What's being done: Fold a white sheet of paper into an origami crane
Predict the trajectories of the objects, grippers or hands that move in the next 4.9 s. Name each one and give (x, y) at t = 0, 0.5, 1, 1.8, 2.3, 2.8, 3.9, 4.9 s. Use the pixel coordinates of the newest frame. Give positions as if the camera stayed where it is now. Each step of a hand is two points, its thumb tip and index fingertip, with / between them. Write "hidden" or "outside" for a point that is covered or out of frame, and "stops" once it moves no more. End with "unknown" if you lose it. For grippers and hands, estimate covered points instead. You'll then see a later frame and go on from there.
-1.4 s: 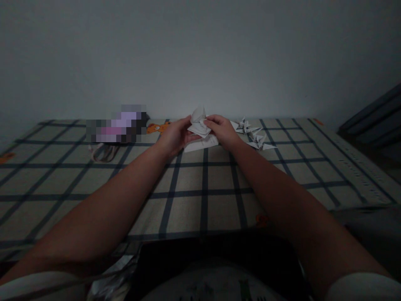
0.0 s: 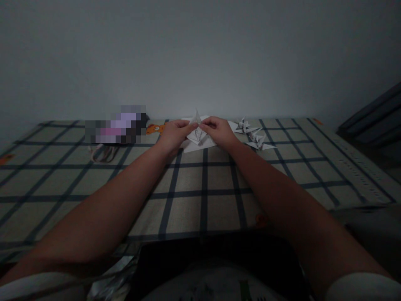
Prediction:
partly folded white origami paper: (197, 130) (199, 136) (201, 137) (201, 136) (202, 136) (202, 137) (203, 137) (198, 129)
left hand: (199, 125)/(198, 128) (203, 130)/(199, 134) (203, 132)/(200, 135) (202, 127)/(200, 133) (202, 129)/(201, 134) (202, 130)/(201, 137) (203, 132)/(202, 138) (199, 122)/(199, 127)
right hand: (199, 126)/(200, 127) (198, 123)/(203, 125) (199, 120)/(201, 123) (204, 118)/(203, 119) (205, 118)/(203, 119) (205, 120)/(205, 121) (204, 113)/(209, 126) (197, 123)/(202, 124)

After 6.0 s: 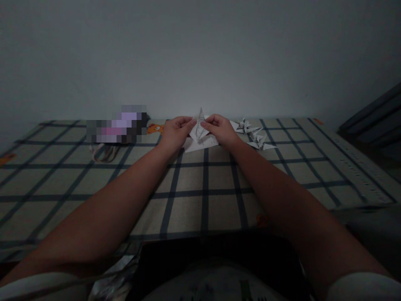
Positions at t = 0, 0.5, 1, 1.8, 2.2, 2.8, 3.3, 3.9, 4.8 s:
partly folded white origami paper: (199, 128) (200, 130) (203, 130) (206, 127) (206, 127) (207, 125) (205, 127) (203, 132) (200, 137)
left hand: (198, 121)/(196, 124) (198, 123)/(198, 125) (200, 123)/(197, 114) (204, 127)/(196, 112) (204, 126)/(195, 112) (208, 130)/(198, 113) (201, 124)/(200, 115) (200, 123)/(198, 125) (196, 121)/(194, 119)
right hand: (199, 123)/(206, 124) (198, 123)/(205, 125) (199, 124)/(206, 128) (201, 120)/(211, 127) (203, 117)/(211, 126) (204, 114)/(212, 125) (200, 120)/(208, 126) (197, 126)/(204, 127) (195, 132)/(202, 135)

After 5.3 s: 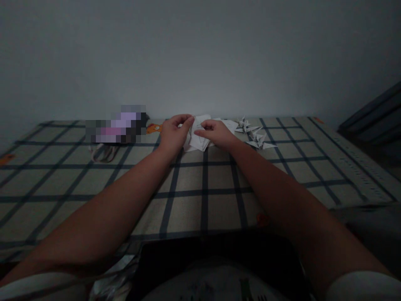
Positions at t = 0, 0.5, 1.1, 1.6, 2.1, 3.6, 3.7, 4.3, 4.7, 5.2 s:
partly folded white origami paper: (198, 136) (204, 130) (200, 129) (197, 124) (196, 123) (197, 126) (197, 127) (200, 130) (198, 128) (196, 125)
left hand: (193, 119)/(192, 121) (200, 123)/(197, 120) (197, 123)/(194, 123) (199, 125)/(191, 119) (196, 123)/(187, 116) (191, 121)/(190, 110) (193, 121)/(190, 110) (200, 126)/(193, 110) (198, 123)/(191, 108) (197, 120)/(189, 109)
right hand: (194, 132)/(202, 134) (199, 122)/(208, 125) (199, 123)/(203, 124) (198, 120)/(201, 118) (195, 123)/(202, 132) (203, 122)/(202, 120) (203, 121)/(201, 120) (198, 122)/(202, 124) (197, 121)/(202, 122) (194, 130)/(201, 134)

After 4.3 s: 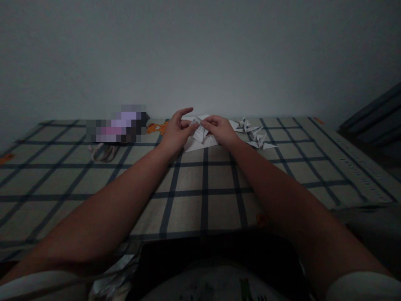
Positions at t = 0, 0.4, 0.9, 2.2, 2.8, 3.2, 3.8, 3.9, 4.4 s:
partly folded white origami paper: (200, 130) (199, 128) (196, 124) (193, 120) (202, 127) (202, 124) (199, 130) (198, 127) (199, 131)
left hand: (200, 126)/(194, 110) (198, 123)/(191, 108) (197, 120)/(189, 109) (189, 111)/(194, 117) (199, 122)/(194, 116) (207, 128)/(207, 123) (203, 134)/(200, 117) stops
right hand: (198, 122)/(202, 124) (197, 121)/(202, 122) (195, 129)/(201, 133) (200, 116)/(199, 123) (204, 124)/(206, 124) (203, 127)/(200, 123) (200, 125)/(196, 127) (200, 124)/(198, 125) (202, 131)/(197, 131)

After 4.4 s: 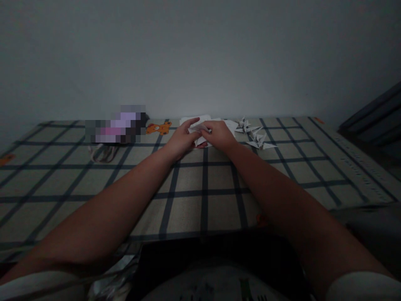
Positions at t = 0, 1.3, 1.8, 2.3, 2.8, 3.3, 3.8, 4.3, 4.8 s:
partly folded white origami paper: (199, 131) (189, 125) (190, 128) (195, 128) (197, 131) (199, 132) (199, 129) (196, 129) (195, 126)
left hand: (203, 134)/(201, 119) (196, 123)/(195, 124) (198, 124)/(196, 124) (199, 129)/(199, 123) (200, 129)/(196, 113) stops
right hand: (202, 131)/(197, 132) (198, 123)/(194, 121) (196, 127)/(193, 123) (197, 126)/(194, 121) (199, 126)/(194, 120) (201, 127)/(196, 122) (204, 125)/(199, 118) (199, 125)/(198, 116) (200, 124)/(200, 114)

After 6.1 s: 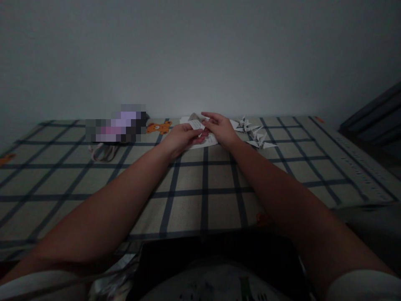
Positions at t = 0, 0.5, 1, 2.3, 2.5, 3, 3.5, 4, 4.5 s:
partly folded white origami paper: (196, 123) (198, 123) (197, 133) (194, 136) (195, 136) (197, 134) (199, 124) (198, 127) (196, 125)
left hand: (203, 132)/(206, 129) (203, 130)/(201, 126) (199, 122)/(198, 123) (195, 113)/(196, 121) (194, 112)/(197, 120) (197, 118)/(194, 125) (198, 126)/(200, 121) (198, 130)/(200, 127) (195, 127)/(198, 125)
right hand: (200, 122)/(199, 115) (200, 121)/(200, 119) (196, 126)/(197, 129) (194, 130)/(194, 133) (194, 130)/(195, 132) (195, 126)/(196, 131) (200, 119)/(198, 119) (198, 123)/(201, 129) (198, 123)/(197, 123)

